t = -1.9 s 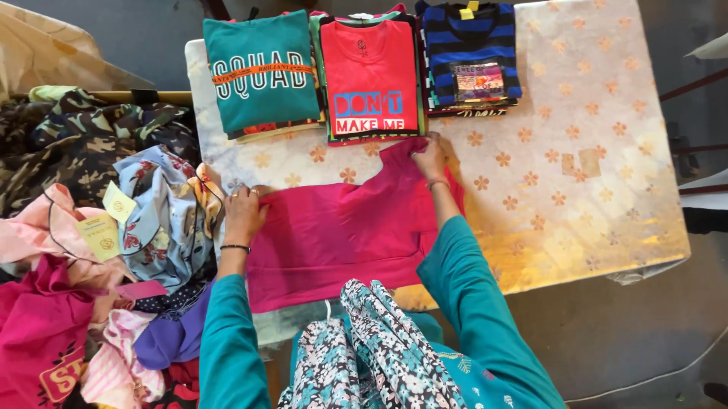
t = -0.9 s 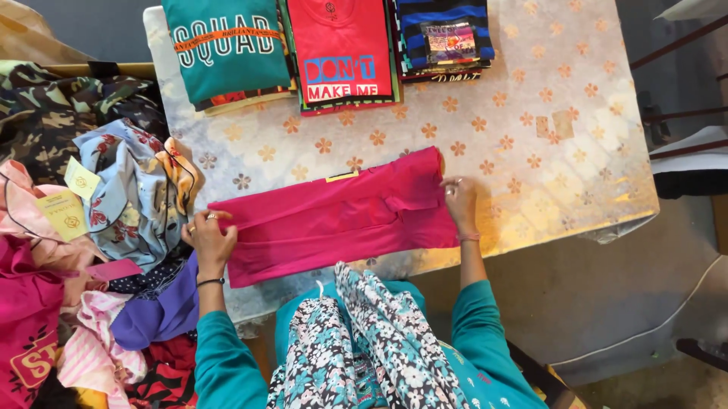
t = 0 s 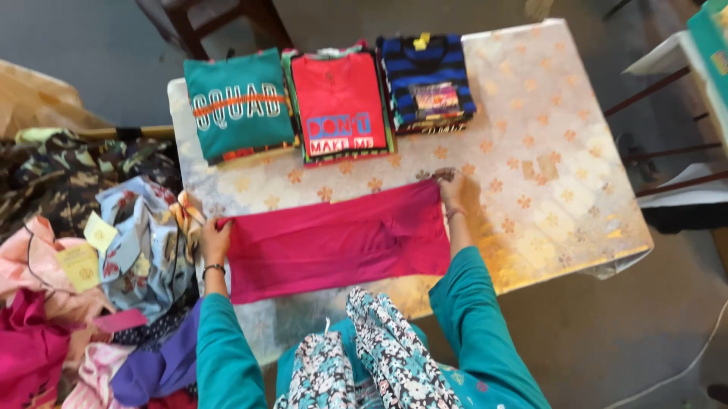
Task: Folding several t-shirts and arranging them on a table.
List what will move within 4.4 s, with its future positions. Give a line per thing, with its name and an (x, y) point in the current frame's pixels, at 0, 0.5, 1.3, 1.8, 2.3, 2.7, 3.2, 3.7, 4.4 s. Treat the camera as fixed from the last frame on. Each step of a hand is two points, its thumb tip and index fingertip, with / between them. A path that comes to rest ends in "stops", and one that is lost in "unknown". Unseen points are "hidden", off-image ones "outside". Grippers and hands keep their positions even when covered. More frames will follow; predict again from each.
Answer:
magenta DREAM t-shirt: (338, 242) (336, 237) (334, 224) stops
left hand: (233, 218)/(228, 218) (302, 223)/(284, 202) (284, 228)/(268, 211) (279, 227)/(264, 212) stops
right hand: (440, 178)/(438, 169) (375, 211)/(384, 186) (416, 213)/(436, 202) (430, 195)/(434, 198) (426, 217)/(432, 214) (399, 193)/(414, 170) (383, 210)/(396, 186) (414, 224)/(431, 206) (433, 206)/(434, 197)

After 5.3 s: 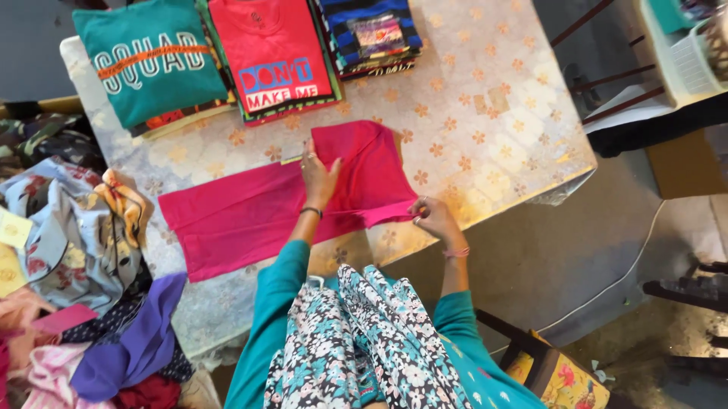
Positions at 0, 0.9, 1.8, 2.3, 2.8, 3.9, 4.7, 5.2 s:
left hand: (340, 158)/(310, 137) (385, 200)/(385, 182) (306, 220)/(298, 205) (266, 236)/(257, 231) (230, 244)/(214, 235) (238, 241)/(217, 237) (285, 224)/(260, 208) (288, 216)/(266, 202)
right hand: (414, 219)/(413, 212) (407, 226)/(404, 221) (382, 164)/(379, 161) (408, 195)/(412, 191) (414, 198)/(416, 194) (401, 202)/(413, 192) (369, 165)/(386, 135) (368, 149)/(392, 120)

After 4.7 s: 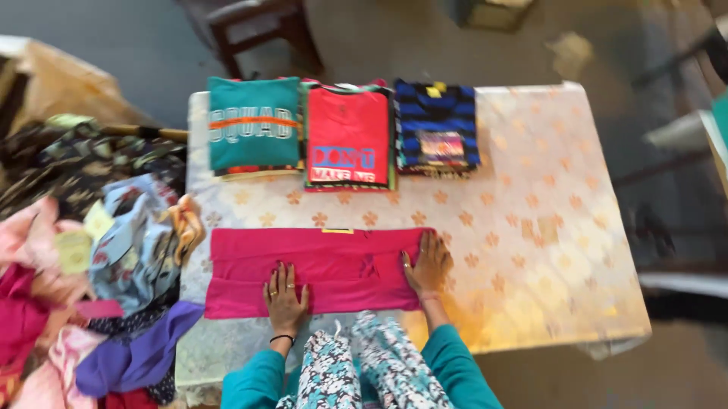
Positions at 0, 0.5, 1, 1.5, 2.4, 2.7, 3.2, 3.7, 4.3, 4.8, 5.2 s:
magenta DREAM t-shirt: (321, 272) (321, 272) (321, 272) (320, 270) (352, 275) (367, 262) (375, 258) (370, 262) (373, 261) (371, 268) (377, 274)
left hand: (307, 286)/(290, 264) (312, 278)/(296, 260) (238, 277)/(215, 261) (216, 248)/(190, 256) (288, 240)/(280, 240) (386, 236)/(373, 229) (418, 239)/(406, 235) (347, 256)/(341, 229) (327, 220)/(326, 218) (373, 290)/(363, 258) (353, 294)/(332, 266)
right hand: (402, 252)/(426, 229) (405, 238)/(435, 217) (442, 239)/(463, 226) (458, 260)/(470, 251) (451, 267)/(466, 257) (451, 262)/(467, 253) (449, 257)/(468, 249) (446, 256)/(464, 248) (371, 252)/(385, 226) (379, 251)/(391, 229) (413, 255)/(429, 238)

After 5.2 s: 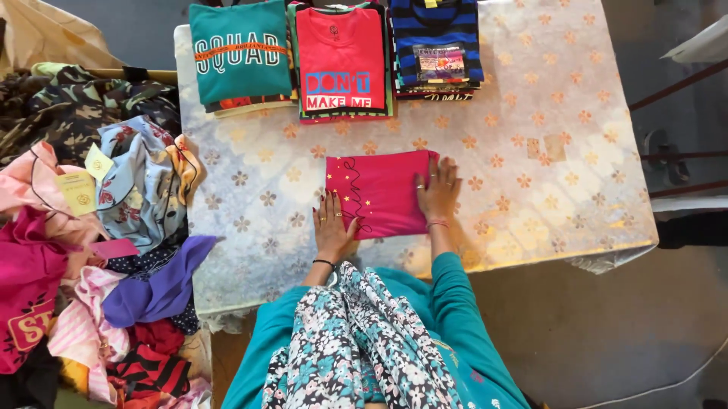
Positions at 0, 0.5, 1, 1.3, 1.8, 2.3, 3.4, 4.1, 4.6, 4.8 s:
magenta DREAM t-shirt: (380, 195) (381, 184) (380, 187) (386, 196) (414, 207) (378, 184) (365, 204) stops
left hand: (358, 219)/(334, 193) (412, 225)/(407, 192) (420, 214)/(421, 194) (421, 211)/(417, 207) (368, 199)/(378, 201) (331, 197)/(331, 196) (376, 253)/(379, 233) (386, 286)/(390, 267) outside outside
right hand: (415, 176)/(431, 157) (458, 206)/(475, 190) (460, 207)/(476, 194) (447, 207)/(469, 191) (462, 203)/(461, 195) (424, 184)/(427, 176) (378, 268)/(383, 256) (387, 284)/(388, 272) (411, 370)/(413, 374) (415, 375)/(437, 366)

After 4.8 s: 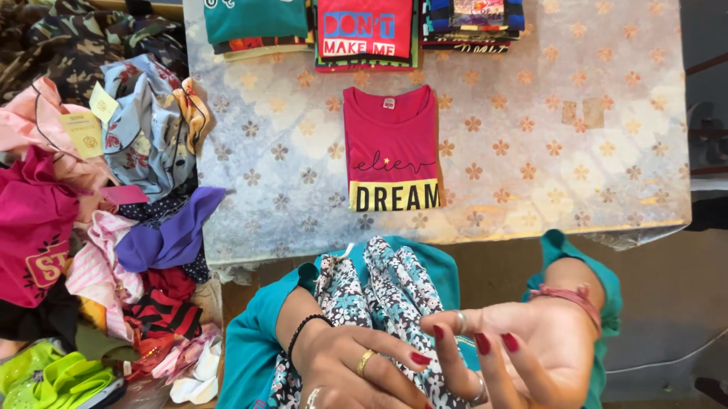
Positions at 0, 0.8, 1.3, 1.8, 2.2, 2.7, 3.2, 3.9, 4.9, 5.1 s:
magenta DREAM t-shirt: (391, 149) (391, 149) (391, 141) (386, 140) (386, 138) (389, 136) (390, 137) (388, 142) (387, 141) (392, 132)
left hand: (364, 408)/outside (346, 388)/(362, 399) (382, 162)/(373, 137) (352, 160)/(335, 147) (349, 145)/(343, 148) (352, 152)/(345, 157) (348, 162)/(343, 167) (351, 194)/(343, 196) (380, 157)/(369, 131) (386, 143)/(367, 111)
right hand: (430, 330)/(456, 325) (448, 329)/(480, 327) (389, 165)/(398, 131) (427, 129)/(442, 117) (426, 131)/(433, 127) (429, 159)/(437, 160) (433, 168)/(440, 170) (429, 183)/(437, 188) (413, 156)/(428, 129) (403, 143)/(420, 110)

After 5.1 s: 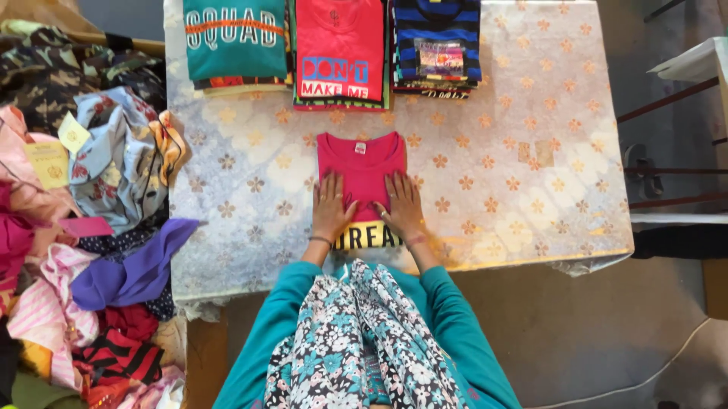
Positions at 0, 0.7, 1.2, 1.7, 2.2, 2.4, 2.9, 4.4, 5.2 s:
magenta DREAM t-shirt: (363, 192) (362, 212) (368, 202) (353, 24) (340, 17) (336, 32) (342, 59) stops
purple garment: (131, 273) (131, 273) (131, 273) (131, 273) (131, 273) (131, 273) (131, 273) (159, 262) (157, 263)
left hand: (358, 202)/(339, 174) (332, 185)/(312, 168) (325, 191)/(322, 182) outside (319, 82)/(307, 89) (318, 86)/(308, 94) (314, 153)/(312, 151) (154, 259)/(126, 267) (155, 238)/(115, 249)
right hand: (374, 202)/(387, 172) (389, 179)/(409, 165) (404, 187)/(410, 163) (406, 8)/outside (370, 98)/(371, 74) (378, 98)/(378, 83) (380, 154)/(389, 133) (392, 198)/(397, 177) (391, 196)/(397, 176)

